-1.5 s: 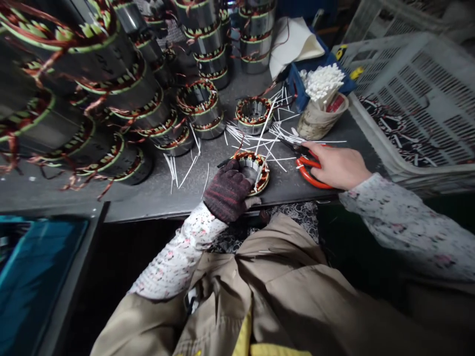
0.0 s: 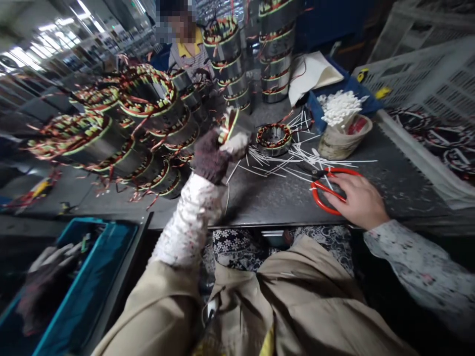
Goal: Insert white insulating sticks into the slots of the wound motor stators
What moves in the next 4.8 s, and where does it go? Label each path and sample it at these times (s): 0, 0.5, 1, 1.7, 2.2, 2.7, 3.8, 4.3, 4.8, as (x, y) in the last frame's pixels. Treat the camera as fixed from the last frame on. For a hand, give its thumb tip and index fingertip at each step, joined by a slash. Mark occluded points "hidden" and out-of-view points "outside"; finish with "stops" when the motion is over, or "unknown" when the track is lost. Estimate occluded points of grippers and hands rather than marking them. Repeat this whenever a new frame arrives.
copper-wound motor stator: (239, 148) (219, 116) stops
copper-wound motor stator: (274, 139) (274, 139) (268, 134) (264, 195) (266, 194) (269, 190) stops
white insulating stick: hidden hidden hidden hidden hidden (342, 162) (313, 223) (304, 220) (294, 206)
right hand: (325, 192)/(326, 179) (325, 192)/(325, 183) (328, 190)/(326, 183) (347, 129)/(351, 126) (332, 129)/(349, 126) (333, 207)/(333, 210) (322, 229)/(316, 232) (326, 238)/(322, 244) (294, 204)/(293, 210)

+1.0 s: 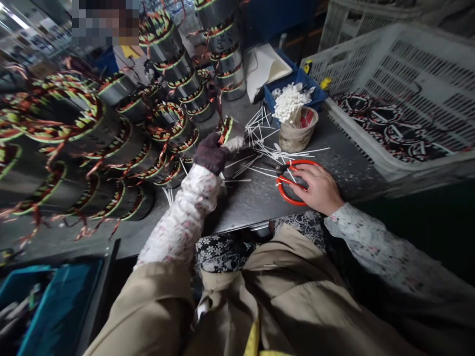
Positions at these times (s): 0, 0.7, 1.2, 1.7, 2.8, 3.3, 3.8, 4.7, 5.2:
copper-wound motor stator: (226, 136) (231, 201) (234, 199) (234, 194) (235, 193) (235, 194) (234, 195) (235, 193) (236, 197)
red-handled scissors: (292, 179) (281, 186) stops
white insulating stick: hidden hidden hidden (290, 158) (277, 221) (271, 218) (259, 206) (259, 203) (249, 190)
left hand: (241, 142)/(236, 141) (222, 212)/(215, 190) (236, 221)/(238, 209) (249, 211)/(249, 207) (254, 208)/(241, 185) (257, 208)/(241, 183) (247, 206)/(239, 185) (250, 207)/(247, 193) (267, 212)/(239, 183)
right hand: (292, 182)/(290, 175) (300, 122)/(302, 118) (287, 123)/(301, 117) (285, 206)/(286, 210) (284, 226)/(279, 231) (289, 234)/(286, 240) (257, 206)/(258, 211) (255, 210)/(263, 222) (253, 170)/(251, 186)

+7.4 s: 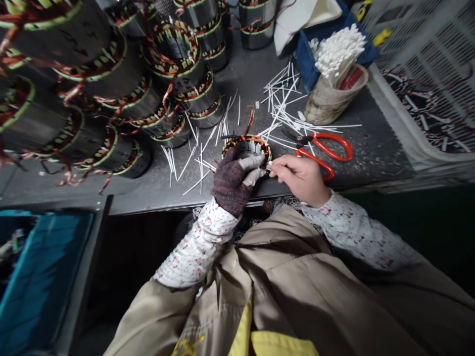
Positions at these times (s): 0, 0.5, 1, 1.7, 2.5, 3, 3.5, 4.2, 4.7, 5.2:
copper-wound motor stator: (247, 158) (247, 158) (247, 157) (260, 161) (252, 157) (253, 157) (251, 156) stops
white insulating stick: (270, 171) (267, 172) (271, 175) (254, 99) stops
white insulating stick: hidden hidden hidden hidden (345, 93) (283, 186) (292, 166) (280, 182) (277, 183) (275, 184)
left hand: (263, 170)/(260, 156) (262, 171)/(265, 164) (264, 174)/(257, 173) (254, 182)/(258, 172) (271, 179)/(264, 172) (269, 179)/(267, 154) (268, 176)/(263, 144) (271, 176)/(266, 145) (268, 176)/(264, 145) (260, 172)/(253, 141)
right hand: (270, 167)/(268, 176) (262, 170)/(270, 177) (293, 170)/(299, 191) (279, 182)/(265, 177) (337, 121)/(331, 121) (307, 193)/(302, 208) (333, 205)/(293, 200) (278, 179)/(284, 192) (268, 172)/(273, 184) (262, 171)/(274, 169)

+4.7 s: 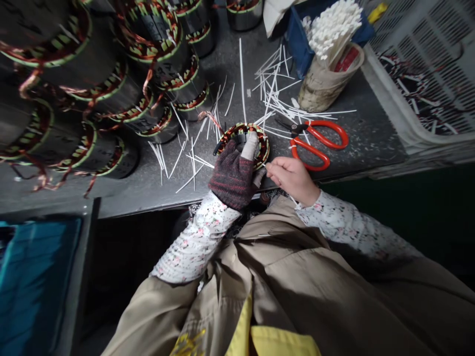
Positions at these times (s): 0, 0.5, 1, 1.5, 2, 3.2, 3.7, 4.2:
red-handled scissors: (312, 138) (312, 138) (312, 138) (312, 138) (312, 138) (312, 157) (299, 169) (308, 149)
white insulating stick: (273, 175) (271, 175) (266, 165) (275, 161) (276, 142) (267, 158) (267, 158) hidden
left hand: (263, 168)/(257, 135) (255, 165)/(246, 131) (257, 163)/(262, 154) (259, 162)/(261, 152) (267, 171)/(257, 169) (259, 181)/(250, 161) (260, 179)/(250, 161) unknown
right hand: (263, 164)/(269, 176) (257, 163)/(269, 160) (268, 163)/(273, 175) (274, 158)/(278, 175) (282, 122)/(291, 147) (293, 152)/(283, 135) (291, 171)/(281, 159) (304, 150)/(303, 137)

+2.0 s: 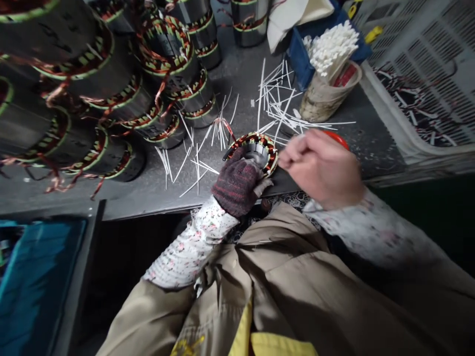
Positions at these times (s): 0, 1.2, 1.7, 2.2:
red-handled scissors: (334, 139) (315, 166) (301, 177) (311, 156)
white insulating stick: (281, 150) (271, 165) (271, 165) hidden
left hand: (271, 178)/(261, 175) (262, 187)/(254, 168) (263, 186)/(254, 168) unknown
right hand: (286, 133)/(295, 156) (296, 160)/(287, 144) (294, 178)/(284, 166) (307, 158)/(305, 146)

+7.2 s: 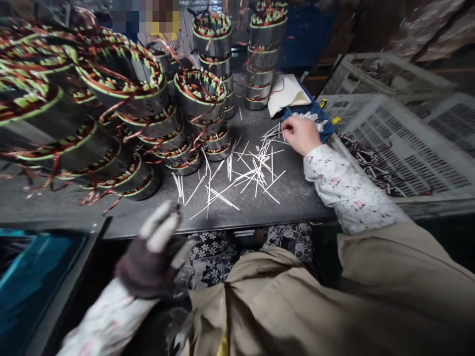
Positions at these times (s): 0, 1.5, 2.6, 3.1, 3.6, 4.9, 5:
left hand: (203, 235)/(193, 210) (224, 215)/(221, 200) (226, 214)/(222, 202) stops
right hand: (283, 132)/(276, 130) (277, 148)/(278, 144) (280, 140)/(276, 136) (278, 130)/(278, 134) (275, 128)/(274, 128) (231, 141)/(223, 141) (236, 148)/(228, 148)

